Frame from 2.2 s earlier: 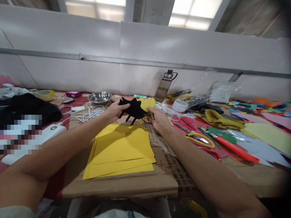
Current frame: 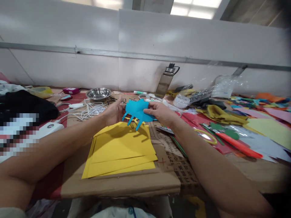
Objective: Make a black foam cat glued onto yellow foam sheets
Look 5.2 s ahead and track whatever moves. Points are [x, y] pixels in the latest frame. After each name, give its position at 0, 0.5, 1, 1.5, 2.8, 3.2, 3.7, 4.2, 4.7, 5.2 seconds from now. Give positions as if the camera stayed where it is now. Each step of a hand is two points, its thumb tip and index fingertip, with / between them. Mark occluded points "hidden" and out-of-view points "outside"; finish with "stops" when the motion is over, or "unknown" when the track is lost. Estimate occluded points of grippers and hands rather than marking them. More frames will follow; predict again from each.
cat cutout, black on one side and blue on the other: [138, 111] [132, 130] [127, 134] [127, 131] [131, 128] [127, 129] stops
teal pen: hidden hidden hidden [182, 113] [140, 114] [148, 123] [147, 125] [150, 120] [152, 116] [144, 117]
left hand: [127, 96]/[133, 109] [131, 127]/[127, 123] [121, 130]/[116, 122] [138, 159]/[137, 143] [152, 154]/[142, 141] [155, 159]/[147, 144] [155, 171]/[150, 153] [156, 175]/[148, 164] [155, 169]/[146, 146] [155, 169]/[144, 144]
right hand: [141, 112]/[140, 108] [137, 124]/[140, 121] [179, 123]/[182, 122] [184, 102]/[179, 98] [130, 115]/[129, 115] [136, 121]/[135, 120] [136, 122]/[134, 121] [137, 117]/[134, 118] [140, 114]/[141, 115] [133, 121]/[135, 122]

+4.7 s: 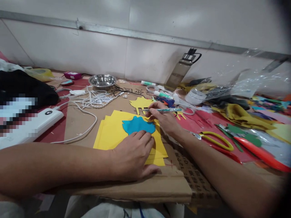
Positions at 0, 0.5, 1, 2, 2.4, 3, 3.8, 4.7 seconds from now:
teal pen: [163, 110] [154, 112] [164, 106] [144, 115] stops
left hand: [162, 171]/[151, 144] [162, 171]/[150, 141] [160, 171]/[146, 150] [159, 171]/[147, 139] [159, 170]/[146, 139] [159, 170]/[146, 142] [159, 168]/[149, 144] [161, 169]/[147, 143]
right hand: [149, 108]/[149, 109] [140, 114]/[142, 116] [148, 107]/[150, 111] [132, 121]/[132, 121] [130, 121]/[130, 122] stops

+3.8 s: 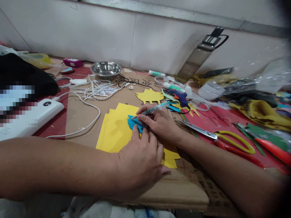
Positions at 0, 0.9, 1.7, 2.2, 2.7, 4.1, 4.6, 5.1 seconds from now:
teal pen: [151, 110] [151, 111] [152, 112] [153, 112] [154, 111] [164, 110] [163, 111] [165, 110]
right hand: [137, 115]/[137, 117] [138, 117]/[137, 118] [139, 118]/[139, 119] [140, 118]/[140, 120] [142, 118]/[142, 121] [150, 119]/[154, 121] [149, 119]/[151, 120] [152, 120]/[154, 121]

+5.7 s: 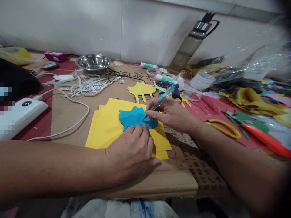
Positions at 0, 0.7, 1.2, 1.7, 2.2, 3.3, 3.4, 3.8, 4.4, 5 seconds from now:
teal pen: [159, 102] [163, 103] [165, 103] [168, 102] [170, 102] [161, 97] [156, 98] [150, 100] stops
right hand: [145, 113]/[148, 114] [149, 113]/[152, 115] [150, 113]/[152, 115] [152, 112]/[155, 114] [155, 111]/[159, 113] [142, 105]/[144, 105] [139, 105]/[140, 106] [136, 106]/[137, 106] stops

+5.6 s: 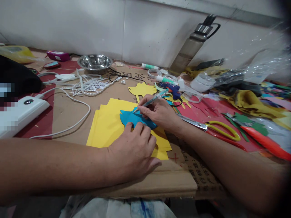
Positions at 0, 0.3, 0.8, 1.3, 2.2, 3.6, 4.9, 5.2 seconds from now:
teal pen: [152, 101] [153, 101] [155, 100] [157, 100] [162, 99] stops
left hand: [160, 160]/[147, 141] [160, 160]/[146, 142] [160, 160]/[146, 142] [160, 160]/[147, 141] [160, 160]/[147, 141] [159, 159]/[146, 141] [160, 159]/[147, 136] [160, 160]/[147, 135]
right hand: [139, 107]/[139, 108] [139, 107]/[140, 108] [141, 107]/[143, 108] [144, 107]/[146, 108] [147, 106]/[150, 109] [150, 105]/[153, 107] [148, 102]/[151, 104] [149, 104]/[150, 104]

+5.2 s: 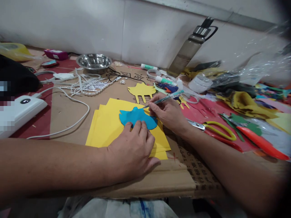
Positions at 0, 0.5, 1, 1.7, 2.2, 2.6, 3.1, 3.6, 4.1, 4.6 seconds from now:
left hand: [159, 159]/[147, 135] [159, 159]/[147, 134] [159, 160]/[147, 133] [159, 160]/[147, 133] [162, 160]/[142, 132] [160, 159]/[144, 125] [160, 159]/[145, 126] [159, 159]/[143, 129] [161, 158]/[143, 132] [159, 158]/[143, 132]
right hand: [148, 104]/[149, 105] [147, 104]/[149, 105] [147, 105]/[149, 105] [147, 105]/[149, 106] [148, 106]/[149, 107] [148, 106]/[149, 107] [147, 107]/[149, 108] [146, 107]/[148, 109] stops

